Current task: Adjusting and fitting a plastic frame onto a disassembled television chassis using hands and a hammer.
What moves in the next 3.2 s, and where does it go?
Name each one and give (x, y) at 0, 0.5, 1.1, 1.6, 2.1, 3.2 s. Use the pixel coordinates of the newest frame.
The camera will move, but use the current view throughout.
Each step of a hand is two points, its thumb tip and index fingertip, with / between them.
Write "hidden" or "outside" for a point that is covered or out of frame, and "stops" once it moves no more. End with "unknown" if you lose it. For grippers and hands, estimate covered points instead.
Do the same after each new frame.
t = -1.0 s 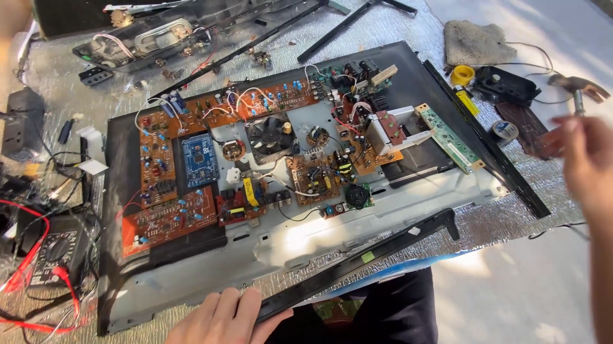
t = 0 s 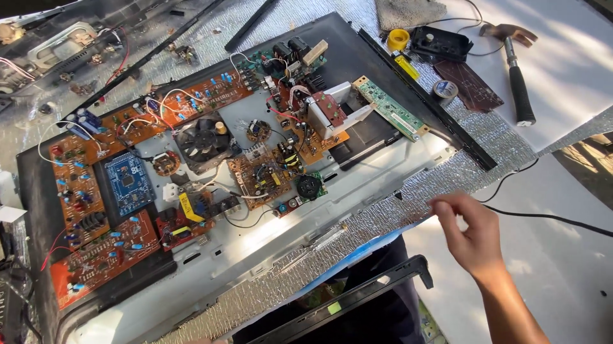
claw hammer with black grip: (513, 69) (513, 69) (525, 69) (567, 161) (486, 253) (500, 258)
black plastic frame strip with green sticker: hidden hidden (321, 270) (343, 259) stops
right hand: (436, 207)/(426, 212) (447, 145)/(446, 144) (515, 97)/(531, 108) (537, 190)/(528, 180) (482, 292)/(473, 270) (489, 293)/(480, 270)

